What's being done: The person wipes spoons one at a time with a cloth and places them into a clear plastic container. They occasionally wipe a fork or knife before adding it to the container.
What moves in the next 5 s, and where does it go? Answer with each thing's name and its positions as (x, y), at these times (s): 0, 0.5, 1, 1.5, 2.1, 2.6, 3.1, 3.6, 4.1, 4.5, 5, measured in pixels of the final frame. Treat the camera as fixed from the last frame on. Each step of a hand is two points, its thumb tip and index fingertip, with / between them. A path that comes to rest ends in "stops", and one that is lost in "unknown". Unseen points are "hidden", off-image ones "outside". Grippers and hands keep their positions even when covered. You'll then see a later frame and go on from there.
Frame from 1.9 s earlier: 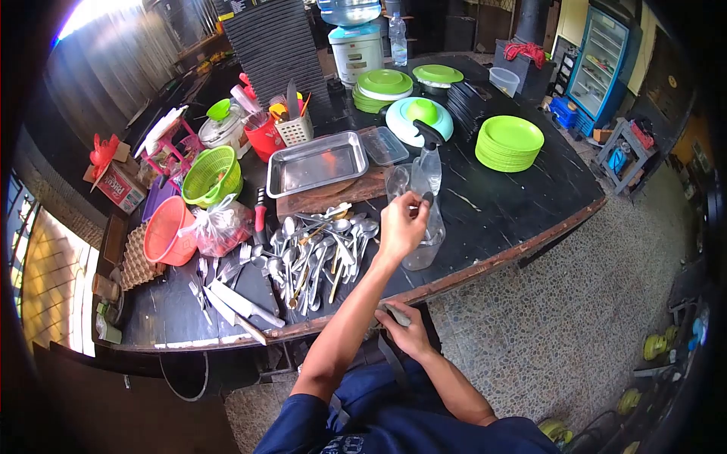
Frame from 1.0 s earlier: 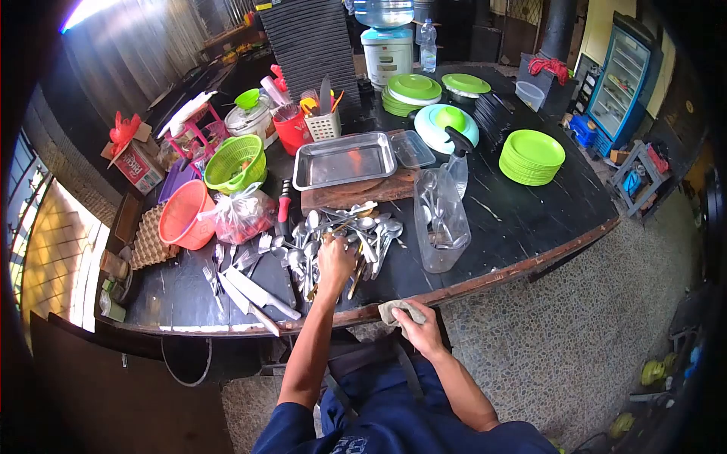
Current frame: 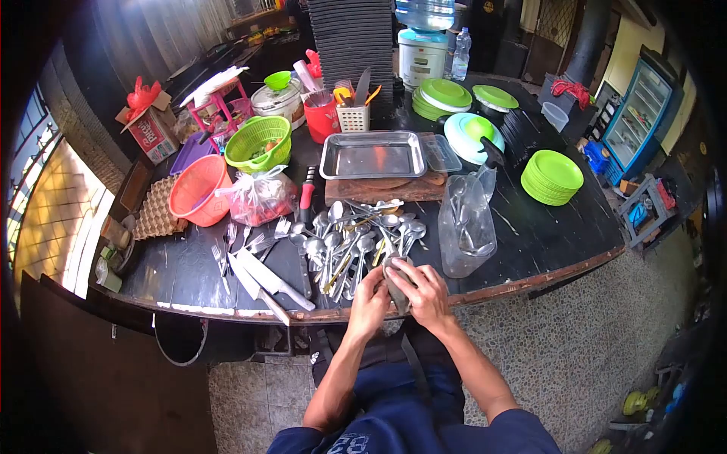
small grey cloth: (396, 285) (422, 270) (423, 273) (414, 289) (399, 298) (408, 299) (396, 311) (405, 291) (414, 306) (414, 323) (406, 318)
small metal spoon: (382, 285) (392, 277) (403, 281) (397, 280) (383, 298) (374, 284) (374, 282) (390, 277) (402, 207) (476, 239) hidden
left hand: (388, 280)/(396, 269) (391, 285)/(394, 274) (399, 288)/(399, 279) (392, 285)/(379, 278) (376, 271)/(379, 271) (358, 262)/(361, 265) (357, 262)/(361, 266) (385, 267)/(387, 266) (403, 211)/(403, 211) (477, 232)/(483, 230) (457, 233)/(466, 220)
right hand: (404, 288)/(391, 269) (422, 269)/(417, 251) (414, 270)/(412, 250) (400, 286)/(395, 281) (384, 300)/(386, 296) (398, 296)/(400, 280) (395, 308)/(388, 290) (395, 290)/(401, 280) (408, 308)/(413, 299) (400, 321)/(405, 309) (398, 321)/(404, 310)

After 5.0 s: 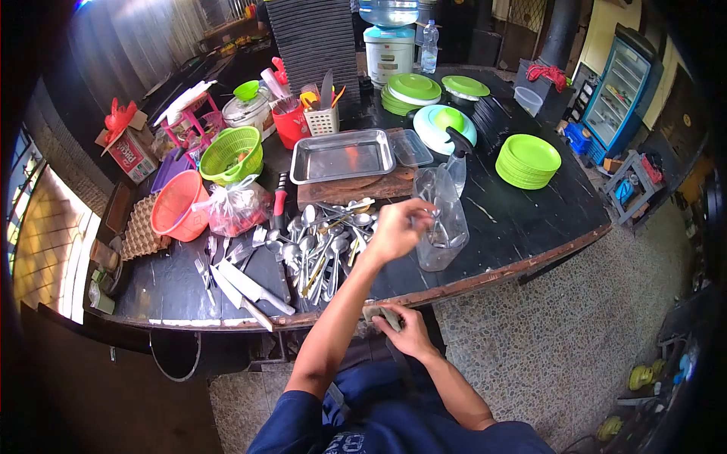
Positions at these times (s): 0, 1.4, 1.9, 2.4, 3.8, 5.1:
small grey cloth: (383, 316) (391, 278) (378, 267) (366, 273) (369, 275) (359, 280)
left hand: (424, 226)/(432, 213) (358, 265)/(360, 253) (368, 276)/(374, 273) (362, 280)/(368, 260) (361, 270)/(373, 284) (349, 269)/(355, 274)
right hand: (375, 319)/(380, 308) (388, 279)/(388, 262) (385, 272)/(371, 257) (375, 284)/(362, 259) (368, 274)/(363, 254) (361, 285)/(357, 255)

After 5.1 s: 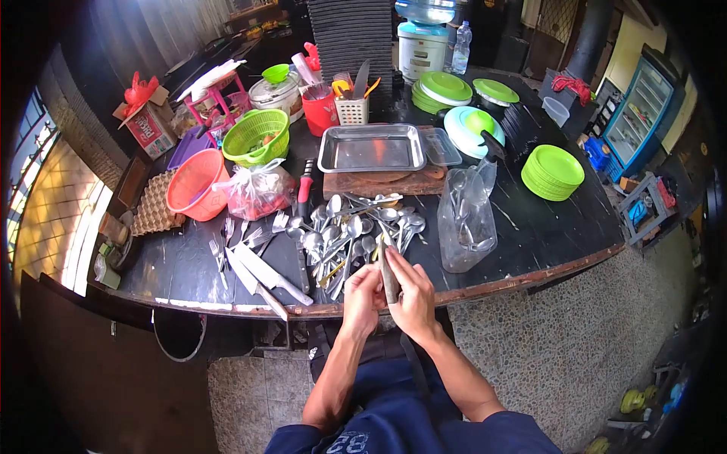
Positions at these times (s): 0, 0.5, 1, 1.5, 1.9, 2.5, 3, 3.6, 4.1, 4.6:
small grey cloth: (389, 276) (402, 286) (394, 265) (387, 290) (392, 278) (382, 294) (395, 294) (404, 305) (384, 285) (389, 318)
metal tablespoon: (376, 291) (368, 280) (380, 289) (375, 292) (378, 284) (374, 287) (381, 279) (365, 270) (372, 263) (364, 265)
left hand: (379, 264)/(384, 269) (361, 257)/(363, 274) (383, 270)/(391, 268) (365, 270)/(381, 258) (363, 266)/(388, 258) (365, 264)/(378, 258) (375, 262)/(383, 252) (351, 249)/(351, 251) (369, 252)/(373, 257) (355, 246)/(360, 251)
right hand: (389, 282)/(390, 251) (400, 284)/(397, 259) (400, 271)/(393, 239) (398, 298)/(380, 269) (395, 273)/(382, 249) (387, 303)/(386, 264) (388, 293)/(391, 276) (387, 307)/(391, 301) (392, 281)/(381, 256) (393, 311)/(381, 291)

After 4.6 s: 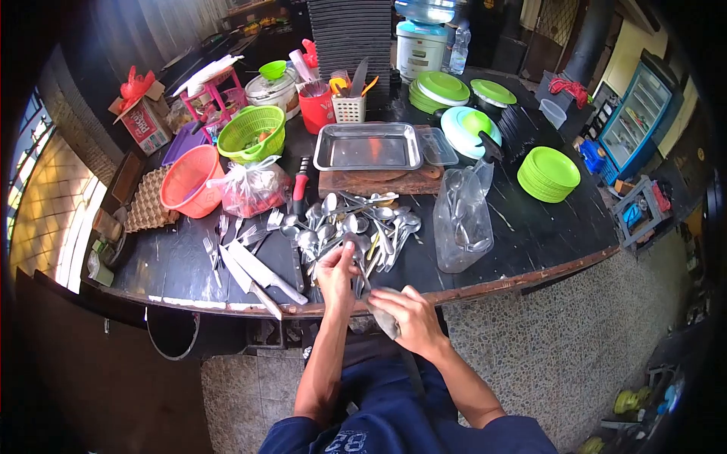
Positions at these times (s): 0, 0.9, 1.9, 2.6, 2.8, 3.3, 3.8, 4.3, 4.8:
small grey cloth: (385, 318) (396, 271) (412, 269) (413, 290) (409, 296) (405, 305) (404, 315) (386, 274) (395, 260)
metal tablespoon: (360, 264) (384, 278) (390, 273) (390, 281) (387, 290) (440, 199) (479, 231) hidden hidden
left hand: (351, 245)/(356, 250) (382, 277)/(383, 260) (381, 277)/(371, 274) (391, 272)/(389, 264) (392, 268)/(392, 267) (443, 199)/(449, 196) (473, 238)/(488, 236) (466, 252)/(476, 241) (460, 286)/(467, 272)
right hand: (389, 311)/(377, 291) (397, 273)/(392, 246) (402, 262)/(399, 251) (392, 278)/(386, 275) (385, 296)/(385, 292) (391, 308)/(393, 300) (387, 316)/(391, 304) (384, 282)/(389, 270) (386, 264)/(395, 255)

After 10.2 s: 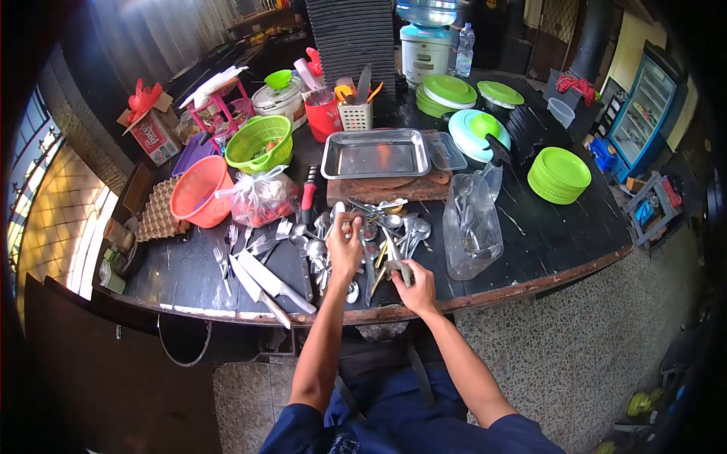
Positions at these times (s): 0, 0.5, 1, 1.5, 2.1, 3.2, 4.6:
small grey cloth: (400, 270) (412, 267) (412, 270) (398, 269) (397, 284) (415, 286) (381, 313)
metal tablespoon: (348, 230) (392, 288) (387, 290) (384, 296) (377, 298) (398, 288) (370, 287)
left hand: (360, 220)/(358, 221) (394, 274)/(395, 269) (375, 266)/(388, 287) (386, 270)/(390, 279) (382, 280)/(385, 287) (393, 279)/(383, 269) (359, 266)/(363, 271)
right hand: (395, 271)/(401, 264) (403, 264)/(409, 259) (404, 269)/(404, 261) (402, 274)/(389, 258) (400, 287)/(385, 273) (397, 272)/(396, 276) (391, 313)/(379, 292)

